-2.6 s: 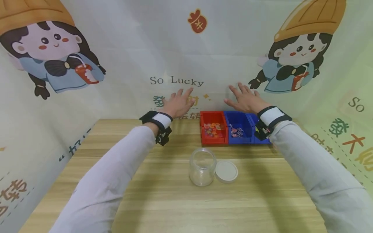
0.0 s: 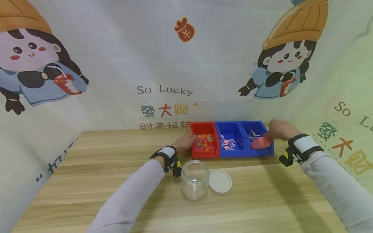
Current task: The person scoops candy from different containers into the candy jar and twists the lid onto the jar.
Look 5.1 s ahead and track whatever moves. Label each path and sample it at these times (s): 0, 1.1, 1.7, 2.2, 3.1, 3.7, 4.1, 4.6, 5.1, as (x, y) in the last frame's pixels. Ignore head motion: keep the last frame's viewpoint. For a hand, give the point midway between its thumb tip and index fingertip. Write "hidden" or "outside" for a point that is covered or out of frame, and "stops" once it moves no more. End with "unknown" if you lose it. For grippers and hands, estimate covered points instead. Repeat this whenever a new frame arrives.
pink plastic scoop: (261, 142) (259, 139) hidden hidden (251, 135) (253, 135) (252, 133) stops
bunch of small colorful lollipops: (254, 135) (253, 136) (251, 138) (250, 135) (248, 131) (248, 132) (247, 130) (251, 129) (252, 129)
right hand: (258, 136) (254, 133) (249, 135) unknown

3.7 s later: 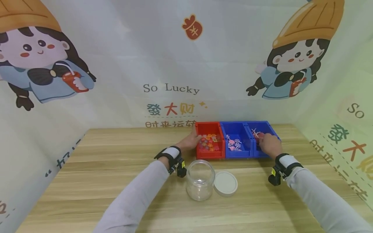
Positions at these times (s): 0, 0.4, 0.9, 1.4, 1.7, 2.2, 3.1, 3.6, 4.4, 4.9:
pink plastic scoop: (260, 136) (259, 134) (260, 132) (261, 131) (261, 130) (242, 135) (212, 164) (214, 165) stops
bunch of small colorful lollipops: (256, 133) (255, 130) (259, 130) (260, 130) (261, 129) (240, 133) (208, 163) (211, 164) (213, 167) (210, 167)
left hand: (196, 129) (194, 128) (195, 128) (196, 127) (190, 123) (183, 127) (195, 163) (196, 165) stops
right hand: (253, 140) (253, 139) (255, 139) (257, 139) (257, 137) (242, 142) (218, 160) stops

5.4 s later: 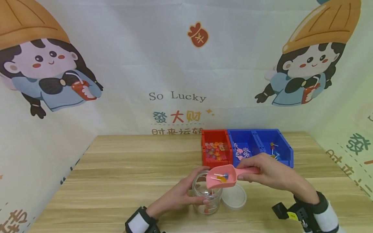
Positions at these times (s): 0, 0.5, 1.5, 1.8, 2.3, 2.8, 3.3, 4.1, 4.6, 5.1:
pink plastic scoop: (223, 177) (223, 178) (222, 176) (224, 176) (225, 176) (225, 175) (226, 173) (226, 174) (226, 172) (241, 146)
bunch of small colorful lollipops: (220, 178) (217, 180) (219, 179) (220, 179) (216, 183) (216, 182) (217, 180) (207, 192) stops
right hand: (228, 173) (228, 174) (227, 174) (228, 173) (228, 173) (228, 172) (229, 172) (229, 173) (229, 171) (244, 149)

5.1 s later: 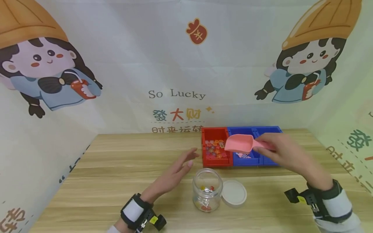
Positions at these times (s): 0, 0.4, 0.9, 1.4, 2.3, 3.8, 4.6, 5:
pink plastic scoop: (241, 144) (251, 134) (248, 136) hidden hidden (249, 150) (250, 152) (246, 151)
bunch of striped swirl lollipops: (243, 155) (243, 155) (243, 155) (243, 155) (243, 155) (235, 152) (236, 151) (234, 147)
left hand: (192, 153) (191, 135) (201, 130) (202, 132) stops
right hand: (244, 147) (251, 136) (244, 135) (232, 137) (235, 138) (248, 142) stops

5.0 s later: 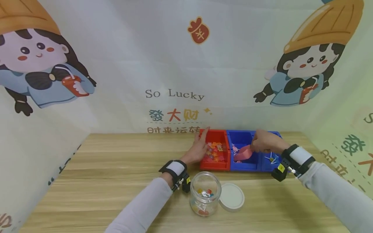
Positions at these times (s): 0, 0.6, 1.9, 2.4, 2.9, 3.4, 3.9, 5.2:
pink plastic scoop: (244, 153) (242, 151) (239, 147) (240, 146) (241, 144) (243, 141) (243, 141) (226, 170)
bunch of striped swirl lollipops: (235, 151) (236, 147) (235, 143) (235, 143) (235, 141) (237, 138) (235, 137) (217, 173)
left hand: (202, 135) (202, 134) (203, 136) (203, 136) (201, 134) (199, 129) (186, 139) (204, 181)
right hand: (246, 147) (240, 149) (235, 150) (234, 150) (236, 150) (241, 149) (244, 145) (232, 167)

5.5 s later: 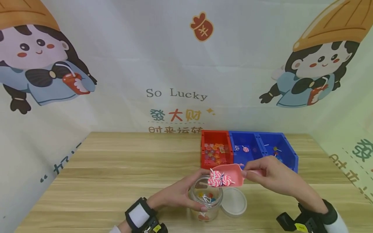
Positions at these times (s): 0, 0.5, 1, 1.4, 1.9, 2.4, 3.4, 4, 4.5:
bunch of striped swirl lollipops: (220, 179) (220, 181) (220, 181) (220, 181) (220, 181) (220, 181) (219, 180) (205, 195) (205, 195)

